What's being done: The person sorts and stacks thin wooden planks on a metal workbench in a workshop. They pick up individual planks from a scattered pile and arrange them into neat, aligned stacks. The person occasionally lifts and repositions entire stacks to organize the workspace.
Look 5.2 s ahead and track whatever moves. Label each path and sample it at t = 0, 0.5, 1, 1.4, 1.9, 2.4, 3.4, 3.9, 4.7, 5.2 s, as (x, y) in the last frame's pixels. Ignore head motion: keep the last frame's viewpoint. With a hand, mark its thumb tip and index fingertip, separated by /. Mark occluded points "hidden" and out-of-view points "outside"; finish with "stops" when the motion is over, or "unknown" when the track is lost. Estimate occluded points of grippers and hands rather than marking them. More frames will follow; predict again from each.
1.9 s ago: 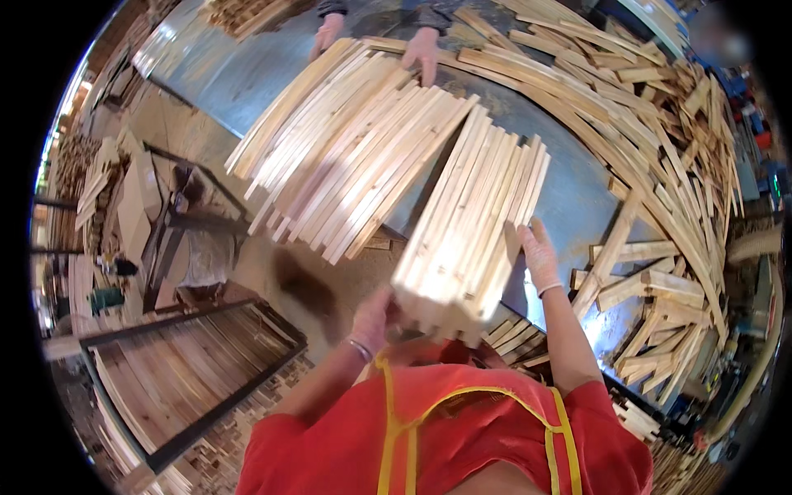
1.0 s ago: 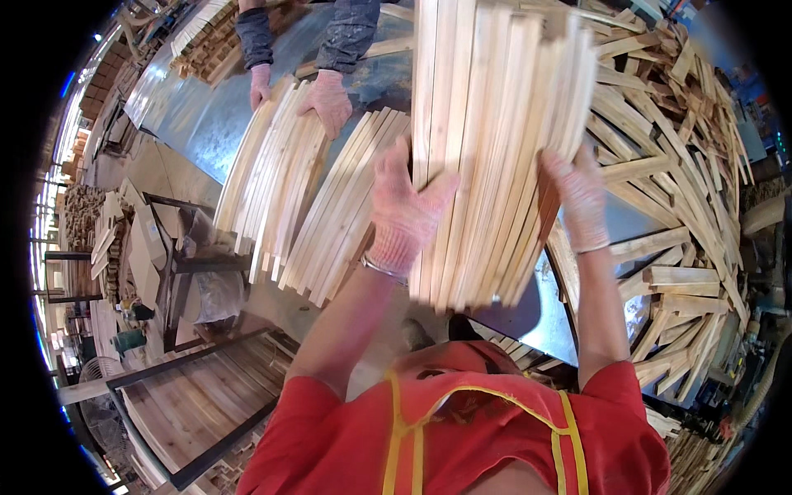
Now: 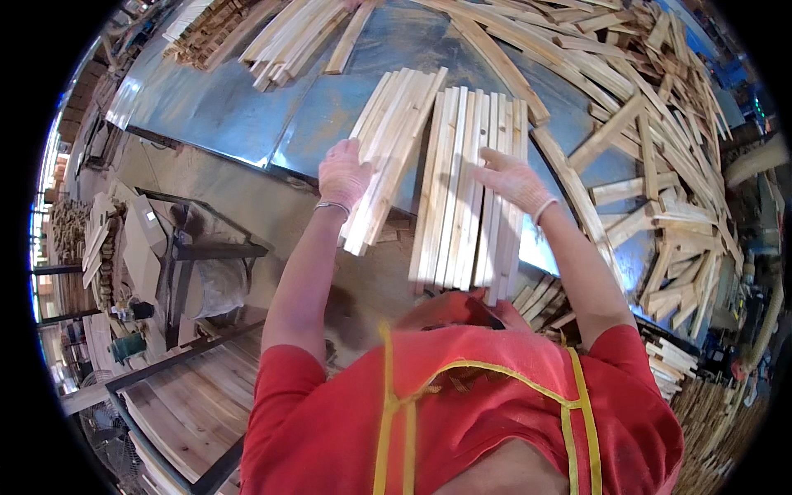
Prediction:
wide bundle of pale planks: (473, 188) (473, 188) (473, 188) (473, 188) (468, 189) (375, 160) (367, 145) stops
narrow bundle of pale planks: (390, 155) (390, 142) outside (361, 154) (362, 160) (299, 138) (305, 128) stops
long reddish wooden plank: (350, 37) (350, 37) (350, 37) (350, 37) (350, 37) (350, 37) (342, 50) (359, 122) hidden hidden
knotty wooden plank: (572, 192) (572, 192) (572, 192) (572, 192) (572, 192) (572, 192) (572, 192) (572, 192) (572, 237) (437, 176)
left hand: (368, 163)/(356, 149) (371, 149)/(352, 160) (338, 44)/(315, 24) (330, 172)/(333, 161) (340, 163)/(338, 163) (277, 145)/(277, 146) (302, 104)/(320, 105) (320, 187)/(317, 177) (367, 229)/(363, 195) (429, 192)/(427, 179)
right hand: (475, 172)/(487, 149) (387, 137)/(401, 151) (368, 37)/(421, 2) (400, 186)/(405, 166) (495, 192)/(512, 201) (390, 176)/(409, 177) (409, 169)/(434, 151) (540, 117)/(558, 104) (505, 219)/(517, 192) (529, 138)/(560, 128)

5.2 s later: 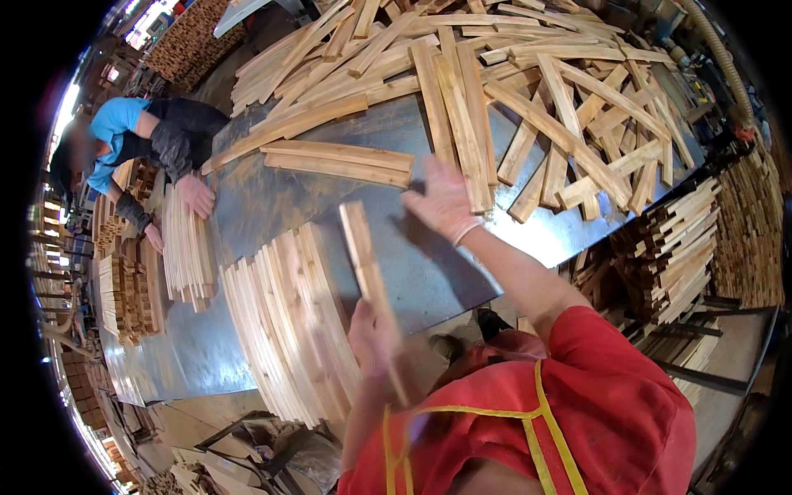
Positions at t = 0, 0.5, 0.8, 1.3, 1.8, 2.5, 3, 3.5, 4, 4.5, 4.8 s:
knotty wooden plank: (374, 297) (342, 304) (345, 311) (345, 311) (345, 311) (345, 311) hidden hidden hidden hidden hidden
pair of tan planks: (337, 162) (337, 162) (337, 162) (337, 162) (322, 161) (365, 280) (362, 295) (358, 293) (359, 284) stops
yellowish wooden plank: (463, 130) (463, 130) (449, 177) (376, 277) (342, 278) (350, 292) (356, 294) (298, 330) (277, 312) (278, 353) (278, 353)
tan wooden plank: (480, 111) (479, 108) (478, 117) (392, 268) (353, 273) (362, 290) hidden hidden hidden hidden hidden
tan wooden plank: (432, 105) (432, 105) (432, 105) (432, 105) (432, 105) (432, 105) (432, 105) (432, 105) (424, 141) (401, 217) (377, 269)
pale wooden plank: (563, 105) (563, 105) (563, 105) (563, 105) (563, 105) (563, 105) (563, 105) (563, 105) (563, 105) (525, 105) (495, 211)
left hand: (381, 313)/(371, 302) (363, 310)/(345, 295) (449, 271)/(427, 250) (430, 364)/(409, 343) (381, 337)/(369, 317) (380, 338)/(362, 325) (377, 339)/(360, 332) (291, 334)/(293, 339) (312, 314)/(287, 304) (426, 269)/(399, 250) (403, 330)/(378, 311)
right hand: (409, 197)/(426, 156) (483, 160)/(485, 144) (476, 138)/(480, 136) (422, 339)/(421, 305) (382, 186)/(374, 151) (422, 362)/(418, 333) (315, 230)/(317, 196) (381, 317)/(378, 288) (439, 228)/(446, 192) (539, 164)/(544, 132) (491, 200)/(497, 181)

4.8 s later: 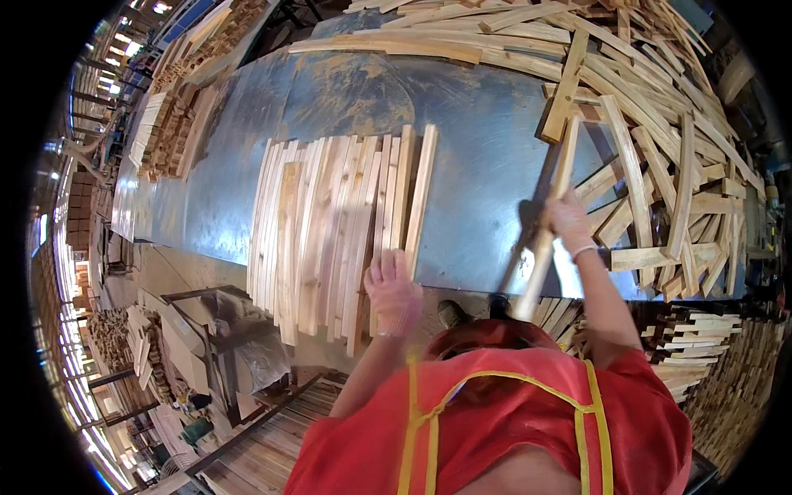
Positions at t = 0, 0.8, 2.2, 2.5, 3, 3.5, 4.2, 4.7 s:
tan wooden plank: (418, 210) hidden (403, 227) (403, 227) hidden hidden hidden hidden
pale wooden plank: (551, 217) (393, 214) (414, 229) hidden hidden hidden hidden hidden
pale wooden plank: hidden (571, 205) (571, 205) (571, 205) (572, 205) (433, 202) (432, 212) (432, 212)
pale wooden plank: hidden (680, 179) (432, 216) (416, 225) (416, 225) hidden hidden hidden
pale wooden plank: hidden hidden (605, 242) (464, 230) (430, 209) (411, 204) hidden hidden
pale wooden plank: hidden hidden hidden hidden (742, 205) (742, 205) (702, 160) (538, 187)
pale wooden plank: hidden hidden hidden hidden hidden hidden (720, 162) (688, 191)
left hand: (412, 278)/(398, 249) (403, 285)/(392, 262) (416, 285)/(403, 254) (416, 287)/(398, 260) (425, 294)/(410, 261) (431, 291)/(416, 252) (538, 244)/(539, 197) (498, 274)/(486, 248)
right hand: (552, 204)/(565, 191) (650, 178)/(663, 172) (588, 259)/(623, 237) (455, 244)/(471, 212) (571, 213)/(577, 181) (436, 247)/(439, 239) (614, 151)/(615, 140) (667, 186)/(685, 180)

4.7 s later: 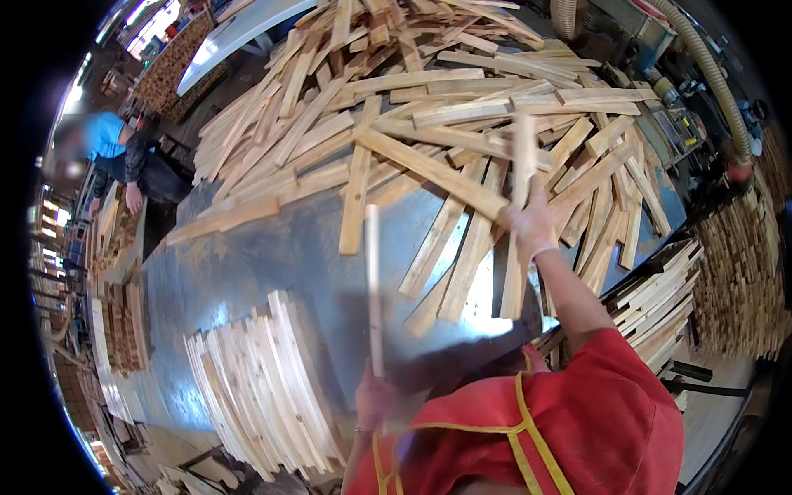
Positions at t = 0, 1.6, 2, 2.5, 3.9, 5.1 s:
pale wooden plank: (374, 297) (298, 376) (298, 376) (298, 376) hidden hidden
pale wooden plank: (521, 210) (381, 234) (358, 319) (312, 368) (317, 369) hidden
brownish wooden plank: hidden (486, 196) (382, 324) (324, 358) (326, 361) hidden
left hand: (386, 380)/(369, 361) (399, 315)/(382, 290) (400, 405)/(397, 381) (357, 404)/(331, 390) (373, 404)/(350, 388) (374, 396)/(350, 386)
right hand: (507, 209)/(533, 180) (475, 216)/(488, 180) (387, 351)/(396, 312) (370, 294)/(372, 284) (362, 377)/(364, 361) (396, 304)/(387, 288)

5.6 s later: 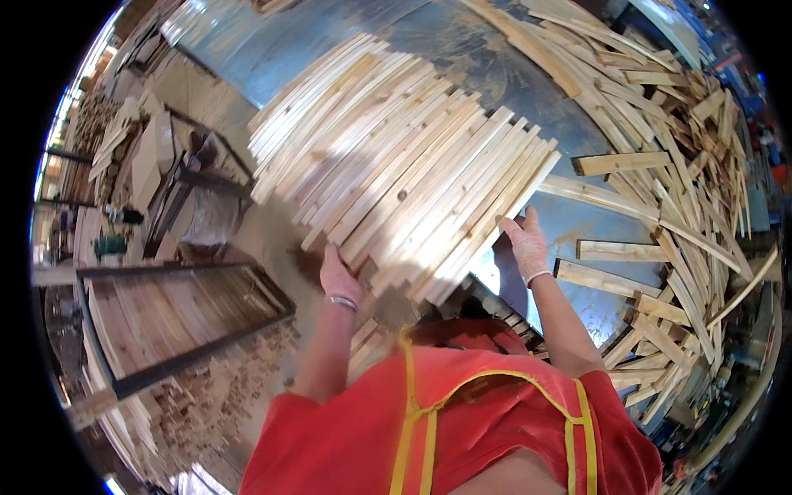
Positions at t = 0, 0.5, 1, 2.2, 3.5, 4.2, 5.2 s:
pale wooden plank: (621, 251) (621, 251) (621, 251) (621, 251) (621, 251) (427, 124) (361, 114)
left hand: (343, 251)/(342, 249) (452, 204)/(421, 200) (499, 146)/(462, 112) (433, 270)/(438, 251) (295, 185)/(298, 193) (313, 212)/(314, 220) (271, 148)/(270, 145)
right hand: (503, 219)/(527, 206) (526, 209)/(536, 207) (588, 174)/(595, 164) (452, 237)/(465, 247) (528, 168)/(535, 147) (478, 67)/(479, 89) (492, 148)/(504, 140)

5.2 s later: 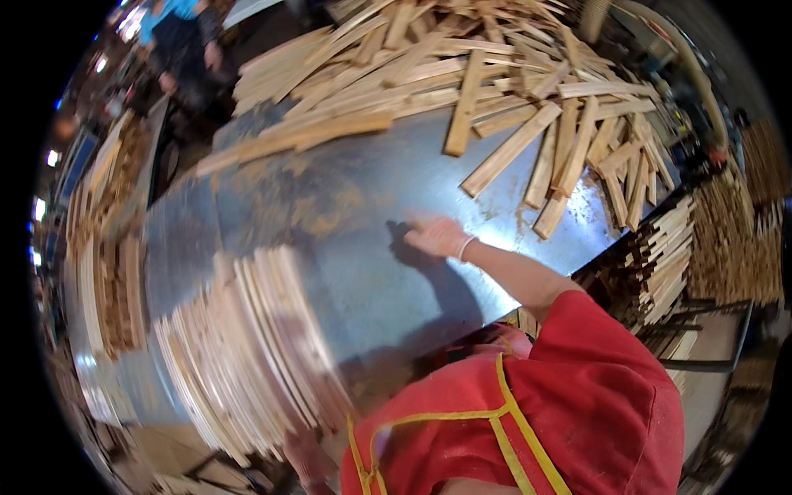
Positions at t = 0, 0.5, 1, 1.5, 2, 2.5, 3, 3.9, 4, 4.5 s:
light tan wooden plank: (510, 150) (478, 208) (443, 221) (359, 277) (297, 300) (322, 335) stops
long tan wooden plank: hidden (562, 105) (554, 165) (560, 118) (560, 118) (560, 118) (560, 118) hidden hidden hidden
golden wooden plank: (464, 103) (464, 103) (464, 103) (464, 103) (464, 103) (464, 103) (470, 102) (383, 252) (389, 249) (372, 247)
light tan wooden plank: hidden hidden hidden (568, 59) (568, 59) (568, 59) (542, 85) (422, 242) (414, 249) (397, 229)
tan wooden plank: hidden hidden (521, 97) (521, 97) (521, 97) (521, 97) (499, 97) (448, 215) stops
left hand: (309, 424)/(302, 422) (395, 319)/(370, 292) (437, 291)/(428, 274) (375, 334)/(347, 326) (380, 288)/(359, 264) (462, 198)/(450, 168) (483, 177)/(448, 153) (391, 315)/(415, 308) (413, 304)/(423, 297) (426, 306)/(416, 294)
right hand: (414, 236)/(408, 218) (488, 182)/(486, 169) (522, 208)/(526, 194) (424, 324)/(390, 299) unknown

